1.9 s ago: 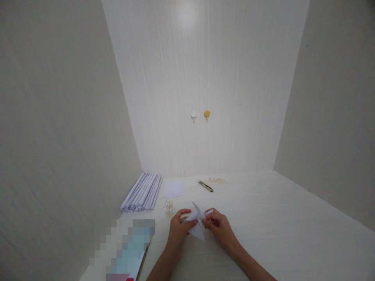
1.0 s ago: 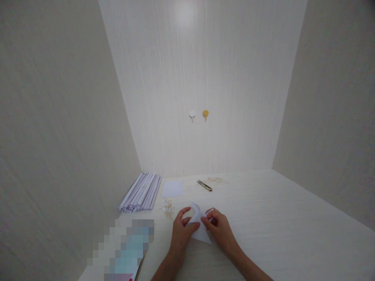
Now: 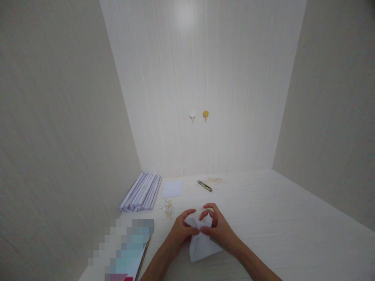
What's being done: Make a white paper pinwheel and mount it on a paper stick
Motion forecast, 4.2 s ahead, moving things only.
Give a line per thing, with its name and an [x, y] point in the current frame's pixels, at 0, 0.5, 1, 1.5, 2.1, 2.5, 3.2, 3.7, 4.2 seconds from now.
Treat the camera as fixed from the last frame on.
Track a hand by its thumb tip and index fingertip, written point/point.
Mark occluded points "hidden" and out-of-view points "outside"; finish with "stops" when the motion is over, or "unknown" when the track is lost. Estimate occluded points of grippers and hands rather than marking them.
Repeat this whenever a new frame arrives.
white paper pinwheel: [201, 237] [196, 220] [202, 222] [203, 227] [194, 215] [194, 216] [198, 216] stops
left hand: [199, 231]/[196, 211] [194, 216]/[185, 205] [199, 220]/[190, 208] [200, 225]/[194, 211] [188, 215]/[182, 207] [191, 217]/[184, 209] [197, 222]/[191, 211] stops
right hand: [200, 230]/[206, 209] [202, 223]/[208, 204] [203, 220]/[211, 207] [203, 224]/[208, 209] [207, 217]/[208, 203] [202, 226]/[200, 226] [201, 221]/[203, 228] stops

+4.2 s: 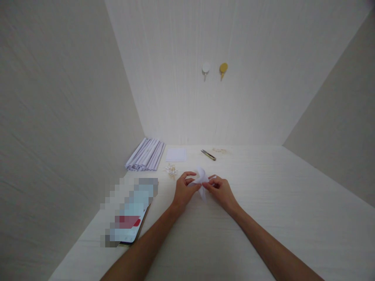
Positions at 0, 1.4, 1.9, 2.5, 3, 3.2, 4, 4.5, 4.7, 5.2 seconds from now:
white paper pinwheel: [202, 180] [203, 179] [204, 181] [205, 180] [207, 194] [207, 201] [205, 201] [194, 176] [193, 174] [197, 176]
small pin: hidden hidden hidden hidden hidden hidden hidden hidden [209, 173] [201, 180]
left hand: [202, 185]/[196, 176] [203, 184]/[197, 175] [203, 184]/[197, 175] [204, 184]/[197, 175] [205, 196]/[202, 185] [204, 202]/[203, 190] [203, 200]/[202, 188] [193, 176]/[189, 173] [193, 176]/[188, 173] [196, 179]/[193, 175]
right hand: [203, 183]/[205, 189] [205, 183]/[211, 185] [207, 183]/[215, 177] [208, 181]/[214, 176] [199, 163]/[198, 168] [184, 171]/[183, 170] [180, 173]/[180, 172] [212, 168]/[211, 166] [210, 174]/[209, 169] [203, 181]/[201, 184]

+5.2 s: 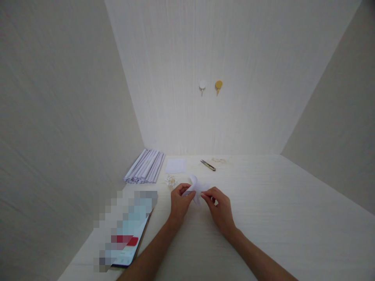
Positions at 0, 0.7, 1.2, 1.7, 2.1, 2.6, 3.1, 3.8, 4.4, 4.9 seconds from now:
right hand: [202, 194]/[200, 197] [204, 192]/[204, 198] [205, 192]/[204, 198] [206, 191]/[205, 197] [210, 189]/[209, 194] [207, 191]/[207, 196] [206, 191]/[206, 196] [202, 195]/[200, 200] [205, 192]/[204, 198] [205, 193]/[204, 198]

